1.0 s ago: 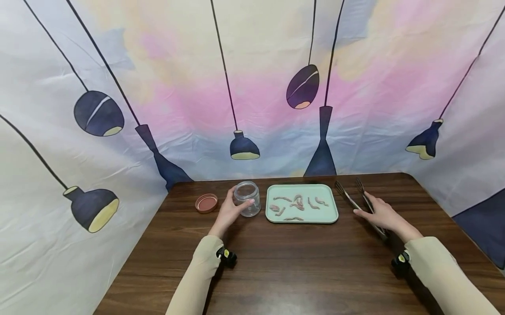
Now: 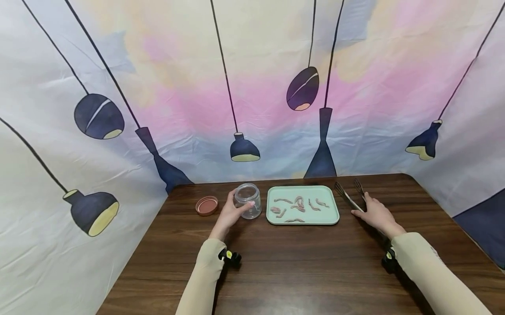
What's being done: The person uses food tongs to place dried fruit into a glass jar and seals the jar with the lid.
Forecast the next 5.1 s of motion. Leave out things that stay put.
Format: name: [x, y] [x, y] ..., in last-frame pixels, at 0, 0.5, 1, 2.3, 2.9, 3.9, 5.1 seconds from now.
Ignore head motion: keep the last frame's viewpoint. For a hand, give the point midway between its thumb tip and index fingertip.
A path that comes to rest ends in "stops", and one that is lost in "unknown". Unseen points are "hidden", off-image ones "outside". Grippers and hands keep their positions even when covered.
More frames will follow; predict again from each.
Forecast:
metal food tongs: [356, 202] [357, 196] [357, 187] [324, 202] [328, 207] [326, 210] [285, 187]
short curved dried fruit strip: [312, 207] [312, 207] [312, 207] hidden hidden [312, 203] [269, 181]
right hand: [355, 203] [357, 197] [356, 189] [326, 205] [328, 212] [326, 213] [284, 192]

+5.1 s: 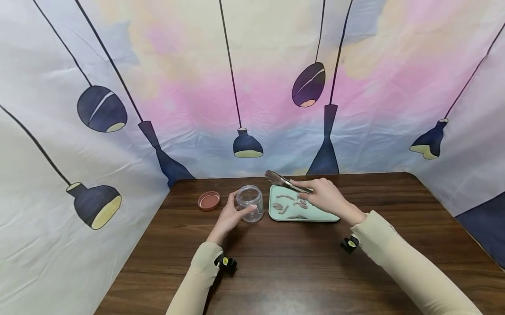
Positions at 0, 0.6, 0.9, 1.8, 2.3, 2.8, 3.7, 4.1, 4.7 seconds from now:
metal food tongs: [289, 184] [268, 190] [268, 192] [270, 190] [280, 187] [289, 192] [294, 207] stops
short curved dried fruit strip: [272, 178] [250, 184] [250, 188] hidden hidden hidden hidden hidden hidden
right hand: [288, 189] [267, 194] [265, 196] [266, 193] [280, 191] [289, 194] [297, 212] stops

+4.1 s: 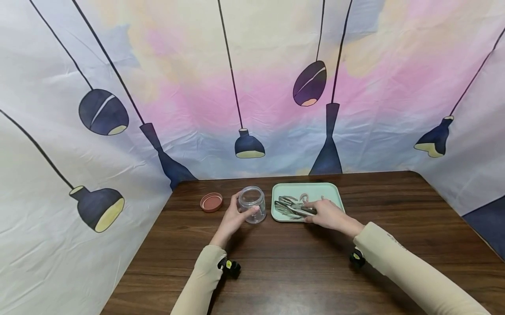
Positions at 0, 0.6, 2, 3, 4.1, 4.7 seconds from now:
metal food tongs: [296, 209] [296, 209] [276, 184] [272, 192] [265, 194] [265, 193]
curled dried fruit clump: [281, 207] [281, 206] [258, 180] [254, 191] [248, 193] [249, 193]
right hand: [297, 212] [297, 212] [275, 190] [273, 197] [266, 199] [266, 199]

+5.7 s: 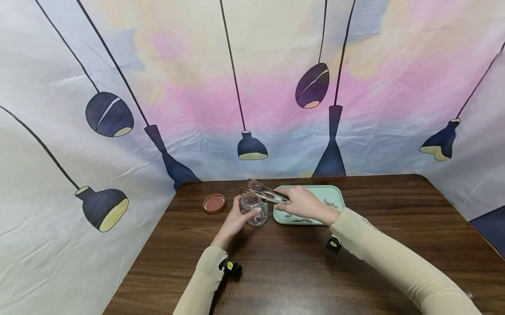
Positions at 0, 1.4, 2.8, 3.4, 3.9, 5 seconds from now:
metal food tongs: [267, 194] [305, 191] [338, 204] [342, 207] stops
right hand: [268, 199] [307, 197] [341, 209] [345, 212] stops

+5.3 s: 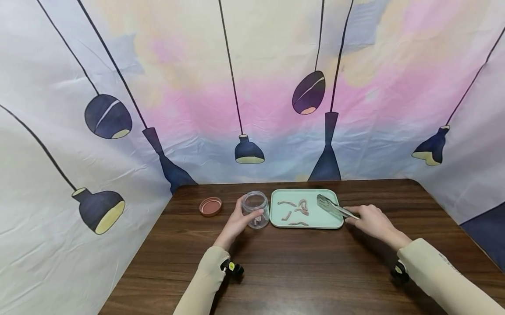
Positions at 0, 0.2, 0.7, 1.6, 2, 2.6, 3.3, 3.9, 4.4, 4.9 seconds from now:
metal food tongs: [338, 208] [338, 202] [336, 189] [298, 172] [288, 179] [279, 195] [275, 198] [273, 198] [274, 198] [283, 193]
wavy dried fruit strip: [323, 200] [323, 194] [320, 182] [281, 161] [271, 169] [262, 188] [258, 192] [257, 194] hidden hidden
right hand: [339, 214] [339, 208] [335, 194] [299, 181] [289, 185] [278, 201] [274, 203] [272, 203] [273, 202] [283, 198]

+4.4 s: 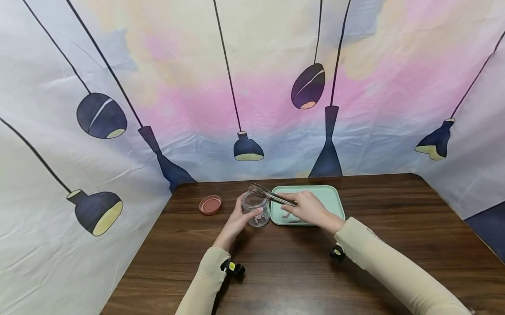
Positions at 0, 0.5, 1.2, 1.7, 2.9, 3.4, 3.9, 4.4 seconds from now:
metal food tongs: [274, 196] [282, 191] [301, 189] [312, 198] [322, 211] [323, 212] [323, 211] [326, 202]
right hand: [273, 201] [283, 197] [302, 193] [313, 202] [324, 214] [326, 216] [326, 216] [327, 207]

